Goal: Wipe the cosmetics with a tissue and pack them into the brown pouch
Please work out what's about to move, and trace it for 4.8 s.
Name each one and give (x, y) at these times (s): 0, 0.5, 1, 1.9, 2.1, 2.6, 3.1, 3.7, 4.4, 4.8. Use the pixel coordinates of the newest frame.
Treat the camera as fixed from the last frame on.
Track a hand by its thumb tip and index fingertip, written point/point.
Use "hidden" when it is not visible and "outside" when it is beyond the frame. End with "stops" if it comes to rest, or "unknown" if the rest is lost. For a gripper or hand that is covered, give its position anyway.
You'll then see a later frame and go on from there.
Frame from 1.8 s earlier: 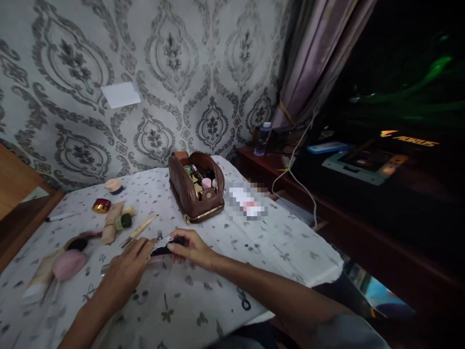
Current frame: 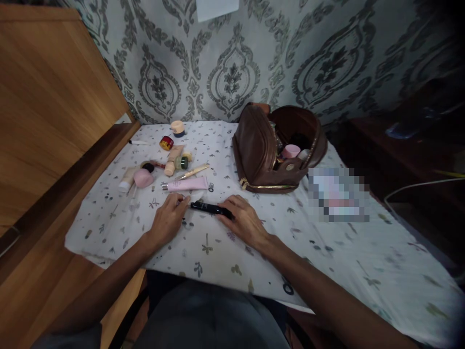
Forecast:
black cosmetic tube: (209, 208) (209, 206) (207, 208) (204, 207) (214, 201) (203, 216) (181, 216) (193, 214) (179, 206) (200, 210)
white tissue: (190, 200) (193, 199) (187, 200) (202, 228) (206, 236) (199, 217) (219, 206) (215, 209) (210, 213) (192, 213)
right hand: (218, 214)/(216, 209) (218, 213)/(214, 208) (216, 211)/(214, 216) (210, 223)/(209, 218) (209, 223)/(211, 224) (213, 217)/(210, 213) (215, 220)/(218, 223) (212, 220)/(210, 219) (214, 217)/(213, 220) (215, 218)/(212, 215)

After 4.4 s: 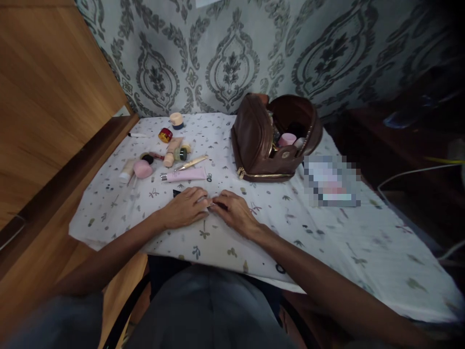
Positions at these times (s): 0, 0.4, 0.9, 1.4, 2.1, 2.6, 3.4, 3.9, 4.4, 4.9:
black cosmetic tube: (179, 194) (199, 198) (209, 200) (204, 196) (199, 195) (199, 194) (199, 194) (208, 196) (198, 184) (200, 170)
white tissue: (209, 201) (191, 201) (205, 201) (199, 200) (192, 198) (188, 196) (185, 193) (205, 201) (181, 185) (216, 206)
left hand: (208, 211)/(209, 203) (184, 201)/(195, 195) (202, 196)/(203, 199) (194, 194)/(198, 195) (187, 194)/(192, 190) (184, 191)/(190, 189) (181, 187)/(188, 184) (201, 199)/(207, 191) (180, 171)/(181, 168) (222, 188)/(221, 183)
right hand: (212, 205)/(211, 207) (213, 205)/(210, 203) (216, 206)/(211, 205) (214, 204)/(211, 203) (212, 202)/(210, 204) (216, 198)/(211, 201) (214, 198)/(214, 204) (214, 195)/(219, 207) (215, 194)/(219, 202) (214, 196)/(217, 198)

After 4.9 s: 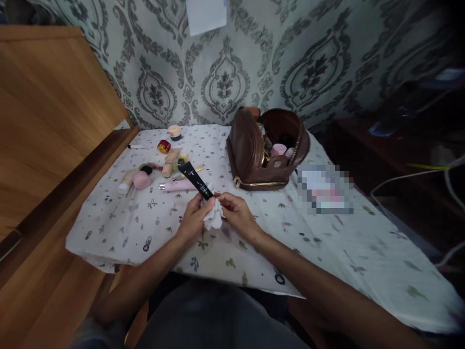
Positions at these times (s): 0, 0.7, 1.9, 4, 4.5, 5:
black cosmetic tube: (196, 180) (252, 188) (284, 123) hidden hidden hidden
white tissue: (213, 215) hidden (255, 213) hidden (253, 209) (190, 167)
left hand: (218, 198)/(217, 193) (240, 203)/(240, 195) (248, 203)/(253, 204) unknown
right hand: (210, 206)/(214, 207) (271, 179)/(269, 168) (288, 129)/(276, 125) (273, 115)/(274, 124) (285, 102)/(280, 113) (244, 169)/(240, 179)

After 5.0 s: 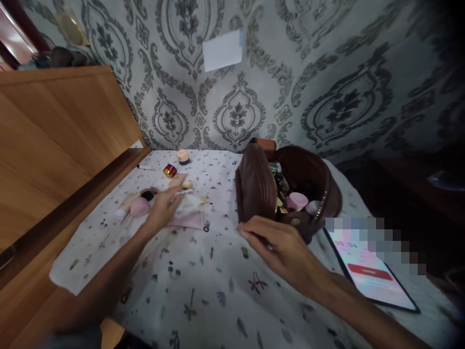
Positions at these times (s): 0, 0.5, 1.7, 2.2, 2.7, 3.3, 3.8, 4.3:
pink cosmetic tube with silver cap: (185, 221) (185, 221) (168, 224) (182, 238) (178, 239) (186, 246) (177, 242) (177, 242)
white tissue: (187, 203) (171, 196) (195, 241) (190, 249) (170, 220) (190, 235) (167, 223) (168, 222)
left hand: (183, 194)/(186, 195) (165, 190)/(166, 191) (196, 248)/(193, 239) (187, 245)/(191, 245) (165, 220)/(162, 226) (184, 232)/(183, 238) (163, 222)/(163, 230) (163, 220)/(164, 227)
right hand: (243, 230)/(238, 240) (205, 250)/(204, 260) (192, 247)/(196, 241) (184, 260)/(195, 244) (184, 260)/(194, 242) (195, 252)/(193, 237) (194, 252)/(192, 240) (188, 259)/(189, 240)

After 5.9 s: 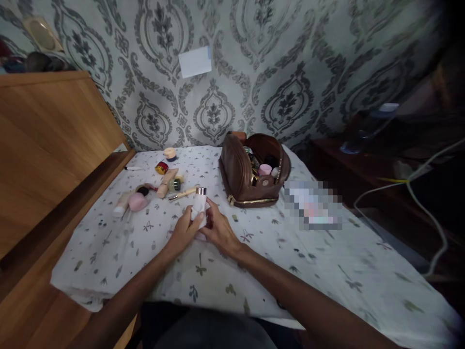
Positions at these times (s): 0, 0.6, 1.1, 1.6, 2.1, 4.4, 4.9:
pink cosmetic tube with silver cap: (201, 209) (195, 214) (191, 221) (186, 216) (201, 217) (203, 205) (253, 190)
white tissue: (198, 208) (194, 215) (180, 226) (162, 225) (199, 229) (185, 185) (214, 171)
left hand: (202, 211)/(201, 214) (194, 221)/(191, 218) (187, 232)/(179, 230) (152, 229)/(166, 217) (194, 224)/(201, 211) (202, 177)/(193, 181) (233, 165)/(227, 173)
right hand: (200, 226)/(202, 197) (205, 209)/(205, 204) (204, 210)/(206, 209) (202, 214)/(205, 208) (198, 221)/(202, 212) (208, 215)/(206, 204) (263, 200)/(255, 181)

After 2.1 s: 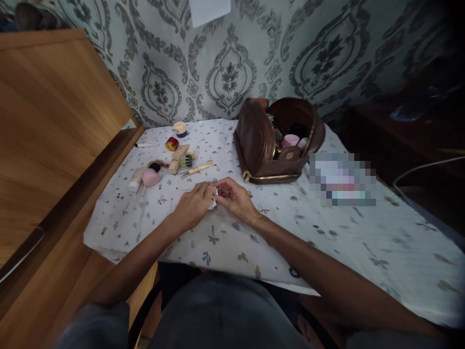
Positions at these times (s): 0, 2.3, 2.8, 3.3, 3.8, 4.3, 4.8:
pink cosmetic tube with silver cap: (214, 192) (213, 179) (265, 164) (400, 54) (292, 93) (256, 109) (257, 113)
white tissue: (212, 204) (198, 158) (231, 139) (289, 76) (269, 123) (276, 121) (280, 119)
left hand: (207, 198)/(214, 186) (216, 148)/(206, 154) (255, 131)/(246, 142) (310, 72)/(300, 81) (271, 126)/(284, 117) (273, 128)/(296, 110) (277, 125)/(300, 108)
right hand: (212, 195)/(215, 187) (222, 190)/(220, 178) (290, 170)/(280, 149) outside/(441, 50) (308, 75)/(307, 84) (269, 106)/(266, 112) (270, 111)/(268, 117)

